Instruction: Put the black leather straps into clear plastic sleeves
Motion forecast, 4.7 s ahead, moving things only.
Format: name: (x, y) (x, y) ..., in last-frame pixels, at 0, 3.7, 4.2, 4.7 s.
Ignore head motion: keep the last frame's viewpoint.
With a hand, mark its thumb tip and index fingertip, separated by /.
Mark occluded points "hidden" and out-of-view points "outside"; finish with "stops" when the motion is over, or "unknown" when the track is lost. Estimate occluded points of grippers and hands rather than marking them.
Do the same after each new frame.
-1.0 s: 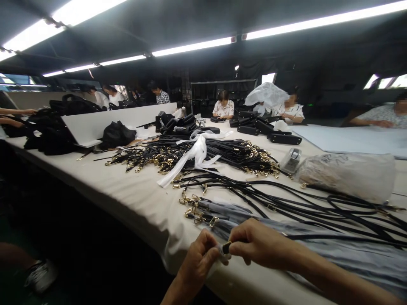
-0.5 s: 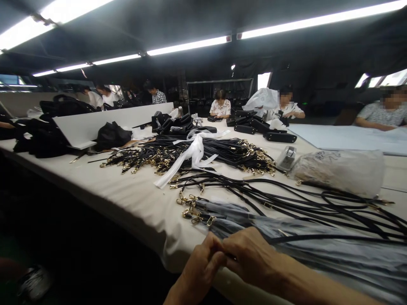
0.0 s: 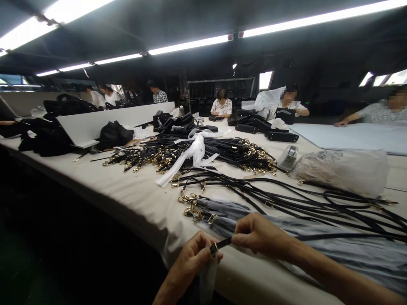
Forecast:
black leather strap with gold clasps: (299, 238) (297, 223) hidden hidden
clear plastic sleeve: (209, 275) (297, 223) hidden hidden
left hand: (212, 246)/(212, 251) (222, 211)/(221, 199) (164, 180)/(163, 180) (156, 182)/(153, 188)

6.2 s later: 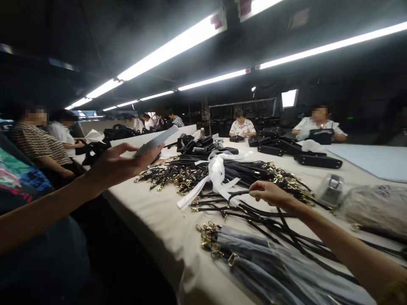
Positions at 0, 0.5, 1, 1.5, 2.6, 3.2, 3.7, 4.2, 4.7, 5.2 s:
black leather strap with gold clasps: (280, 213) (293, 270) (281, 256) (273, 266) (273, 280) (273, 290) (291, 304) (275, 291) (278, 283) (271, 288)
clear plastic sleeve: hidden (232, 293) (227, 299) (255, 290) outside outside outside outside outside (240, 297)
left hand: (184, 259)/(189, 262) (245, 265)/(239, 270) (242, 273)/(229, 275) (258, 298)/(244, 293) (224, 292)/outside (225, 295)/outside outside (240, 298)/outside outside/(249, 277) (236, 303)/outside
right hand: (251, 192)/(250, 193) (302, 276)/(295, 265) (269, 242)/(260, 235) (258, 287)/(257, 288) (261, 281)/outside (261, 300)/outside outside outside outside (266, 299)/(268, 301)

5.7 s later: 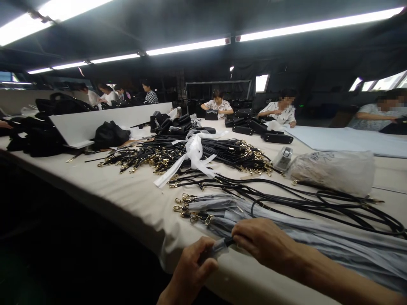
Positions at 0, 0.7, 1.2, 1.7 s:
black leather strap with gold clasps: (242, 234) (254, 244) (271, 239) (250, 242)
clear plastic sleeve: (217, 249) (215, 257) (222, 260) (209, 258)
left hand: (218, 258)/(219, 256) (215, 263)/(219, 266) (225, 268)/(227, 262) (215, 258)/(214, 267)
right hand: (236, 240)/(242, 250) (243, 255)/(241, 258) (232, 261)/(233, 261) (248, 248)/(249, 250)

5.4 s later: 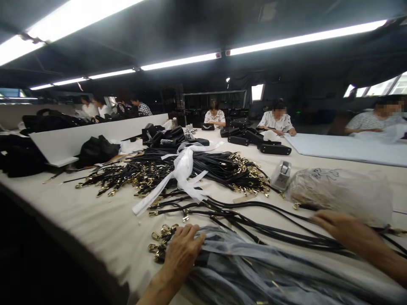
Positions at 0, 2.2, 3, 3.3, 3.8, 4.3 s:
black leather strap with gold clasps: hidden (235, 268) (237, 296) (230, 296) (237, 298) (237, 302)
clear plastic sleeve: hidden hidden outside (169, 304) outside outside
right hand: (299, 216)/(308, 226) (206, 241)/(212, 241) outside/(182, 300) outside/(178, 291) outside/(180, 297) outside

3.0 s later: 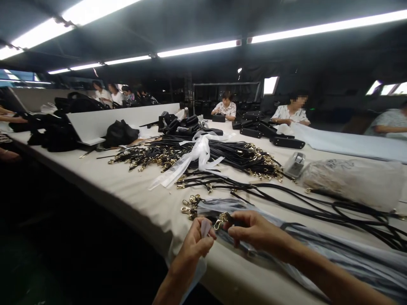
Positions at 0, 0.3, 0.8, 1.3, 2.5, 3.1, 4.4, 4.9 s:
black leather strap with gold clasps: (270, 230) (264, 230) (267, 234) (268, 236) (271, 243) (261, 252) (277, 246) (268, 237)
clear plastic sleeve: (199, 267) (214, 237) (208, 269) (211, 266) (209, 269) (195, 263) (220, 258) (224, 267)
left hand: (213, 236)/(211, 230) (221, 239)/(217, 235) (217, 241)/(214, 249) (216, 246)/(213, 256) (200, 263)/(209, 278) (202, 268)/(204, 269) (229, 262)/(228, 259) (227, 270)/(223, 274)
right hand: (226, 234)/(225, 234) (222, 241)/(220, 229) (220, 242)/(220, 235) (218, 246)/(222, 249) (217, 273)/(226, 290) (252, 265)/(251, 268) (236, 264)/(239, 275) (235, 271)/(240, 274)

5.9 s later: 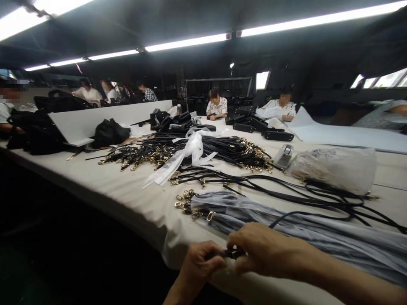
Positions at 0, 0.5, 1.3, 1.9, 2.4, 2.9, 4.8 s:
black leather strap with gold clasps: (267, 230) (266, 228) hidden hidden (107, 216) (51, 162) hidden
clear plastic sleeve: (219, 258) (217, 271) hidden hidden outside (52, 291) hidden
right hand: (239, 269)/(235, 258) (237, 254)/(240, 257) unknown

